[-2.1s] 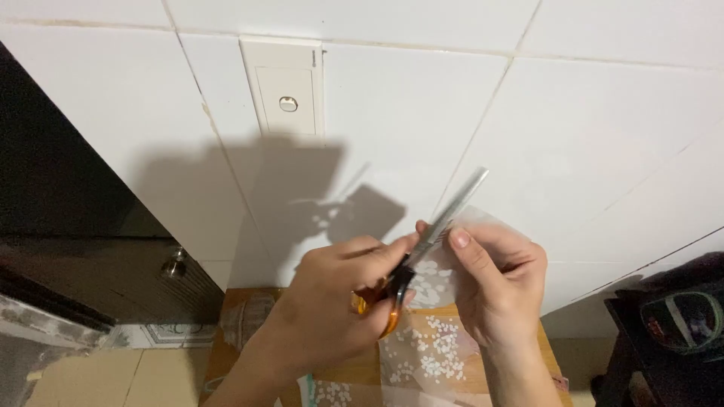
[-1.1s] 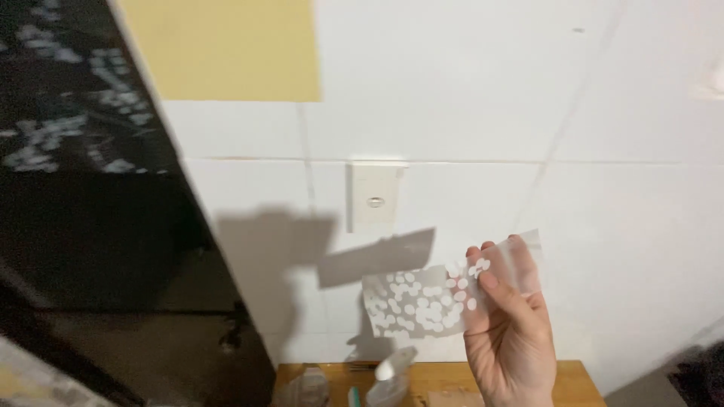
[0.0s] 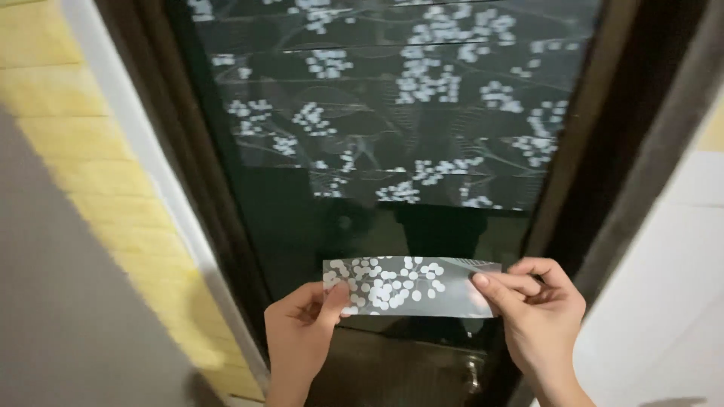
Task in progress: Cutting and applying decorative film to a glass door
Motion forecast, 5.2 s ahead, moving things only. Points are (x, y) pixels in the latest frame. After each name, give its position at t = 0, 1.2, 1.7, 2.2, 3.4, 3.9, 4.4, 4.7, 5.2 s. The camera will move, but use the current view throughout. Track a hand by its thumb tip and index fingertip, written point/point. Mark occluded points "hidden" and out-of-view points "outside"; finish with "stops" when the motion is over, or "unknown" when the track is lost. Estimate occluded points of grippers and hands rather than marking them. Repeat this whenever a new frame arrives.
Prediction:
frosted film strip with white dots: (409, 287) (271, 183) (271, 175) (283, 185) (267, 186) (275, 190) (283, 189) (278, 188) (289, 196)
left hand: (345, 287)/(351, 298) (237, 188)/(238, 191) (269, 194)/(279, 189) (287, 204)/(290, 187) (267, 201)/(277, 203) (267, 196)/(257, 183) (274, 193)/(279, 188) (282, 207)/(282, 193) (293, 217)/(294, 198)
right hand: (484, 281)/(512, 276) (309, 192)/(307, 186) (319, 184)/(306, 176) (305, 210)/(309, 193) (291, 209)/(284, 189) (286, 222)/(284, 209) (293, 212)/(282, 200) (300, 213)/(296, 196) (311, 229)/(326, 206)

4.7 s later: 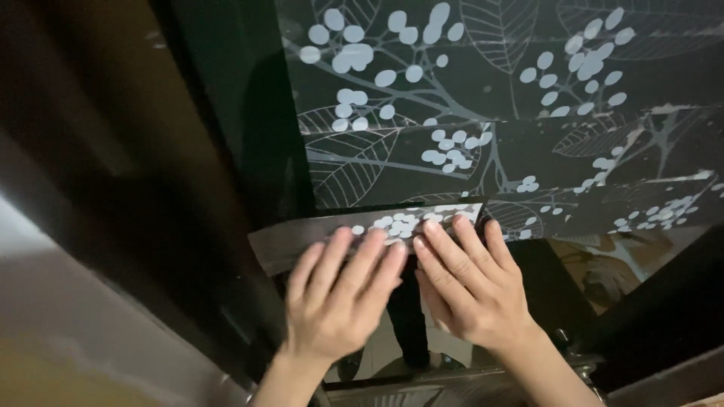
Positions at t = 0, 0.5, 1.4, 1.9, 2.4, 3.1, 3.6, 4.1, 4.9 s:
frosted film strip with white dots: (368, 230) (369, 232) (369, 238) (377, 233) (383, 230) (388, 229) (373, 236) (518, 349) outside
left hand: (399, 274)/(398, 248) (406, 281)/(402, 244) (408, 273)/(403, 244) (411, 269)/(405, 241) (414, 271)/(410, 237) (413, 268)/(411, 236) (396, 270)/(393, 243) (489, 375)/(479, 350) outside
right hand: (419, 271)/(418, 243) (421, 284)/(455, 243) (423, 293)/(456, 249) (466, 289)/(502, 246) (433, 275)/(457, 230) (479, 272)/(503, 236) (426, 262)/(458, 224) (501, 372)/(498, 323) outside

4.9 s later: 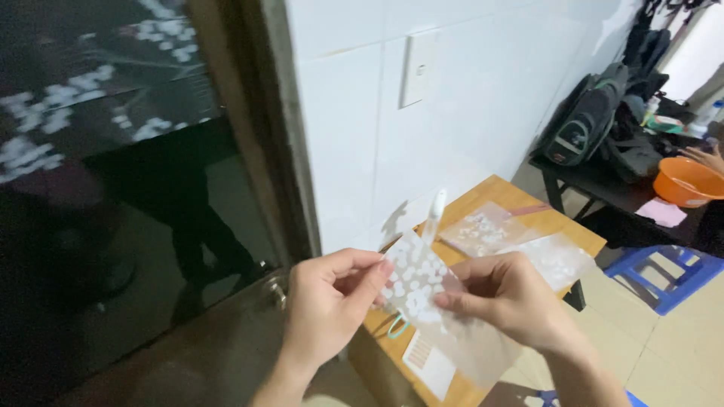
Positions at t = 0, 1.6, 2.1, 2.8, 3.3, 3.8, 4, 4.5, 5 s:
orange-handled scissors: hidden (473, 268) (477, 177) (510, 206) (513, 190) (502, 197) stops
frosted film strip with white dots: (441, 308) (527, 139) (522, 156) (535, 126) (526, 139) (520, 144) stops
left hand: (387, 266)/(388, 269) (488, 272)/(467, 269) (500, 172)/(485, 171) (535, 213)/(513, 207) (538, 193)/(516, 192) (525, 201)/(507, 202) stops
right hand: (435, 302)/(434, 296) (544, 134)/(537, 139) (528, 152)/(528, 154) (536, 123)/(530, 121) (524, 136)/(519, 136) (516, 141)/(512, 141) (516, 142)/(510, 143) (517, 145)/(511, 146) (517, 148)/(514, 148)

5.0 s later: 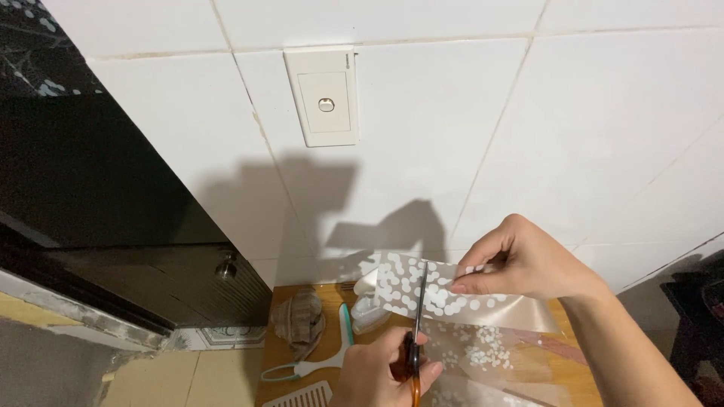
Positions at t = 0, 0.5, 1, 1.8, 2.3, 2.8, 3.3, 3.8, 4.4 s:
orange-handled scissors: (415, 337) (402, 345) (374, 324) (423, 348) stops
frosted film strip with white dots: (462, 293) (495, 303) (518, 343) (510, 300) (504, 301) (501, 300) (500, 299) (498, 303) (494, 307)
left hand: (437, 368)/(424, 346) (435, 361)/(423, 341) (444, 362)/(422, 330) (436, 392)/(427, 356) (435, 399)/(426, 366) (428, 395)/(423, 367) (432, 392)/(423, 363) stops
right hand: (453, 293)/(452, 290) (467, 292)/(464, 288) (490, 327)/(490, 325) (492, 304)/(488, 298) (487, 307)/(481, 298) (481, 305)/(478, 301) (480, 309)/(477, 302) (483, 306)/(479, 306) (480, 312)/(478, 310)

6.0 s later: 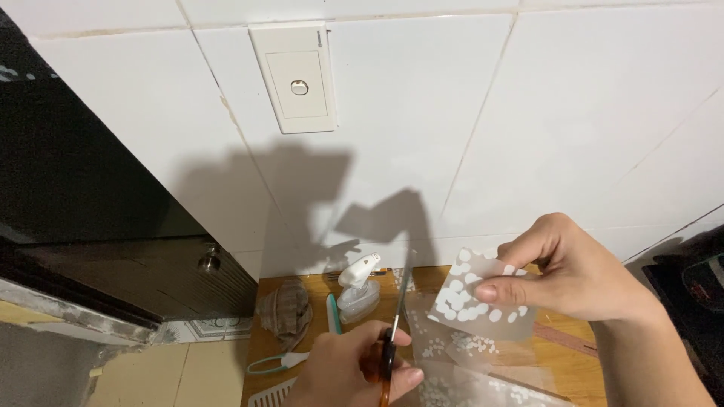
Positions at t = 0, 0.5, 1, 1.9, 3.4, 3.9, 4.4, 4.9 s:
frosted film strip with white dots: (484, 297) (431, 280) (170, 277) outside outside outside outside outside
right hand: (477, 297)/(478, 306) (436, 278)/(425, 281) (176, 294)/(174, 268) outside outside outside (14, 159)/outside outside

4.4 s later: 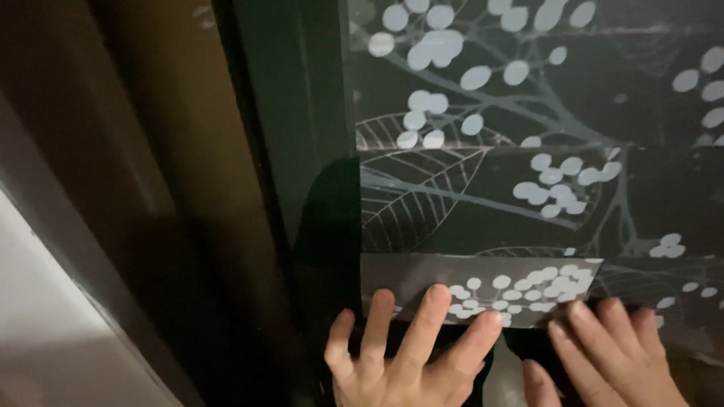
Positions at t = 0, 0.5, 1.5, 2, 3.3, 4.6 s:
frosted film strip with white dots: (477, 289) (471, 285) (462, 292) (472, 293) (477, 287) (498, 357)
left hand: (496, 329)/(489, 306) (485, 331)/(488, 304) (483, 352)/(484, 315) (498, 357)/(487, 303) (392, 343)/(405, 272) outside/(380, 319)
right hand: (535, 375)/(548, 322) (682, 371)/(687, 344) (512, 347)/(505, 312) (520, 356)/(507, 310) (550, 339)/(536, 296) outside

